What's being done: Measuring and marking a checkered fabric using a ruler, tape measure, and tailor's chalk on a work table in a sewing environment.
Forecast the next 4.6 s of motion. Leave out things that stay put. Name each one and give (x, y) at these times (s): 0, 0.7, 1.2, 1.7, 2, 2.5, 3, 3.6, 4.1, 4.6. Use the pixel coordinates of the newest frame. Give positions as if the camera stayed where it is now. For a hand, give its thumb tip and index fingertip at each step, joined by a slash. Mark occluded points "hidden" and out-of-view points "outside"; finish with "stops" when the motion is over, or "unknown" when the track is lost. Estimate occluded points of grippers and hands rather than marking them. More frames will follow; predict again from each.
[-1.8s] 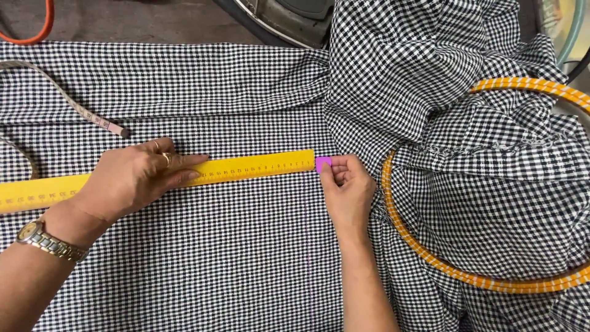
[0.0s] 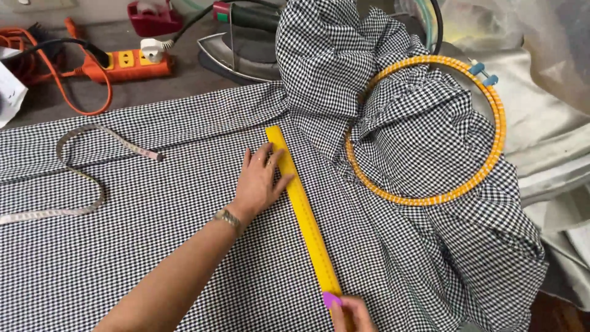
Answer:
yellow ruler: (302, 210) (306, 207) (306, 209) (307, 221) (303, 224) (311, 230) stops
purple tailor's chalk: (332, 300) (330, 285) (329, 287) outside outside outside outside outside outside outside
left hand: (295, 175)/(284, 148) (297, 176)/(288, 149) (297, 177)/(289, 147) (298, 199)/(290, 150) (295, 203)/(287, 151) (294, 206)/(292, 153) (294, 225)/(304, 181) stops
right hand: (325, 305)/(330, 306) (329, 289)/(330, 288) (331, 291)/(331, 289) outside outside outside outside outside outside outside

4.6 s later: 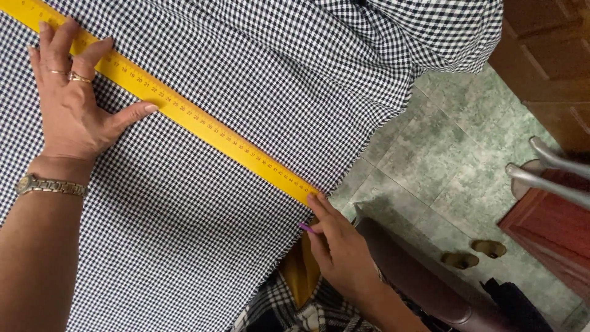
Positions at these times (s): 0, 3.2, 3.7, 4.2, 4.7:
yellow ruler: (168, 102) (173, 68) (165, 55) stops
purple tailor's chalk: (307, 228) hidden hidden outside outside
left hand: (156, 110)/(109, 42) (146, 51)/(91, 4) (147, 41)/outside (143, 39)/(96, 4) (142, 37)/outside

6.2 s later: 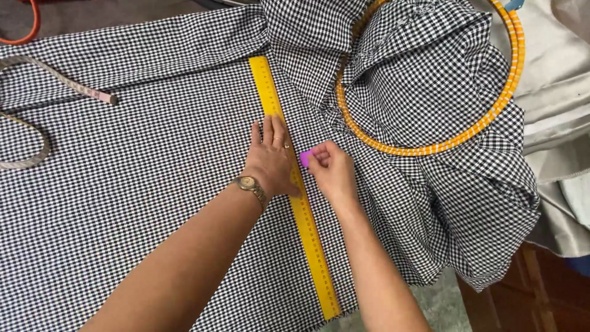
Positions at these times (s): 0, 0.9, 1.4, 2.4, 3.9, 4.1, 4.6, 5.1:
yellow ruler: (297, 187) (293, 185) (300, 204) (295, 190) (297, 199) (287, 206) (171, 212) (80, 273)
purple tailor's chalk: (307, 159) (342, 276) (350, 259) (330, 243) (325, 272) (316, 281) (280, 249) (156, 283)
left hand: (299, 197)/(283, 136) (299, 200)/(287, 142) (316, 232)/(299, 177) (325, 272)/(307, 210) (314, 297)/(308, 281) (313, 296)/(307, 282) (166, 314)/(166, 308) outside
right hand: (308, 159)/(310, 156) (342, 276)/(343, 272) (352, 261)/(355, 257) (331, 245)/(333, 240) (332, 273)/(335, 275) (322, 281)/(323, 280) (285, 249)/(288, 249) (161, 282)/(167, 278)

